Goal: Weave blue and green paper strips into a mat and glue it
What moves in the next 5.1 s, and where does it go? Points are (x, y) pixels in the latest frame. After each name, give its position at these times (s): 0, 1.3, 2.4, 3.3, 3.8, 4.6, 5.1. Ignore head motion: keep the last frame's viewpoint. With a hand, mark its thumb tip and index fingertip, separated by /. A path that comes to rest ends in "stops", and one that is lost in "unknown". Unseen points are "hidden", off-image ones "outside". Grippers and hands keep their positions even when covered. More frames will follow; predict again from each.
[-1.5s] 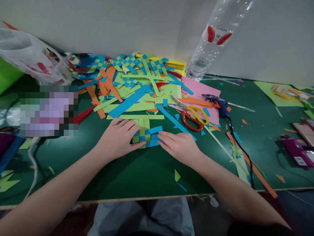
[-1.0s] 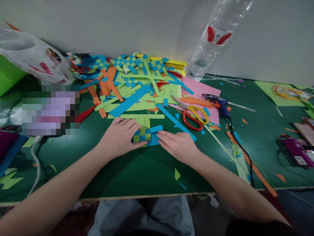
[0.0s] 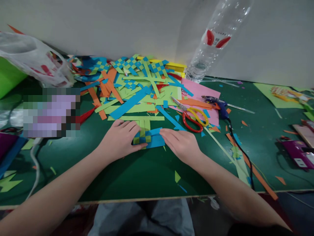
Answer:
left hand: (146, 143)/(139, 133) (147, 143)/(139, 134) (147, 143)/(139, 133) (146, 142)/(141, 129) (142, 140)/(140, 139) (143, 144)/(143, 143) (146, 145)/(146, 142)
right hand: (166, 137)/(160, 134) (158, 143)/(153, 134) (158, 143)/(156, 136) (189, 118)/(194, 114) (190, 120)/(193, 112) (190, 116)/(197, 112) (187, 116)/(188, 111)

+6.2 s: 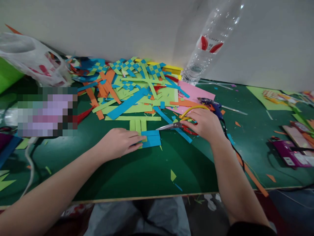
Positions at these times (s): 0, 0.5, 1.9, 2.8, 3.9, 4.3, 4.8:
red and yellow handled scissors: (181, 123) (182, 123) (180, 126) (186, 124) (176, 128) (181, 124) (174, 129)
right hand: (181, 121)/(184, 119) (182, 121)/(186, 118) (179, 124)/(187, 121) (186, 122)/(193, 120) (175, 125)/(183, 123) (180, 122)/(188, 121) (172, 126)/(181, 127)

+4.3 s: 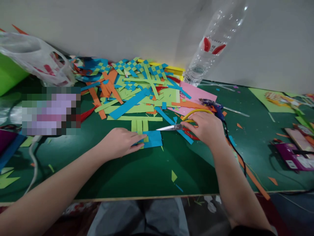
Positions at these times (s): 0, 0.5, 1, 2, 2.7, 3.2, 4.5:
red and yellow handled scissors: (183, 125) (176, 130) (177, 129) (185, 121) stops
dark blue hot glue gun: (216, 108) (216, 108) (216, 108) (216, 108) (216, 108) (217, 107) (221, 96)
left hand: (142, 144)/(145, 137) (143, 143)/(142, 136) (143, 143)/(142, 135) (134, 127)/(134, 119) (141, 135)/(144, 121) (138, 131)/(145, 125) (139, 150)/(141, 149)
right hand: (181, 122)/(189, 122) (174, 127)/(183, 128) (176, 126)/(184, 127) (192, 116)/(194, 116) (192, 119)/(194, 114) (218, 110)/(222, 105) (226, 107)/(227, 101)

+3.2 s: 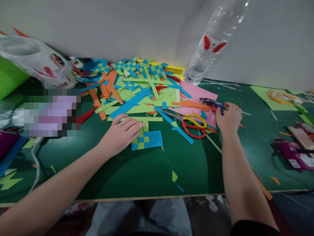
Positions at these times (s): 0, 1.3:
dark blue hot glue gun: (218, 106) (222, 95)
left hand: (139, 131)/(145, 125) (139, 151)/(142, 149)
right hand: (219, 109)/(223, 104) (227, 106)/(228, 100)

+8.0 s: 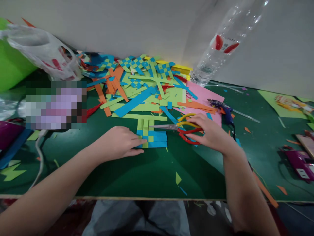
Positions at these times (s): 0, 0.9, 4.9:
red and yellow handled scissors: (181, 128) (173, 129) (175, 120)
left hand: (143, 150)/(144, 142) (144, 151)/(145, 143) (167, 179)/outside
right hand: (188, 134)/(184, 122) (180, 135)/(176, 124) (181, 126)/(181, 115)

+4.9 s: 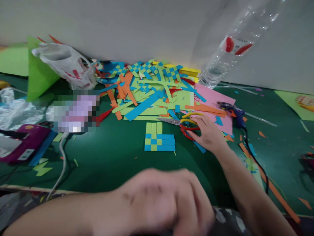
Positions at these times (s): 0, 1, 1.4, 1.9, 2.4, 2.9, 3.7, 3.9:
red and yellow handled scissors: (184, 124) (192, 116) (204, 111) (200, 124) (192, 129) stops
left hand: (182, 190)/outside (149, 124)/(149, 126) (145, 119)/(144, 122) (144, 117)/(142, 120) (146, 119)/(144, 122) (146, 118)/(144, 121) (147, 120)/(144, 124) (148, 121)/(146, 123)
right hand: (189, 130)/(189, 119) (195, 123)/(199, 113) (203, 121)/(212, 111) (200, 134)/(202, 118) (196, 135)/(193, 123) stops

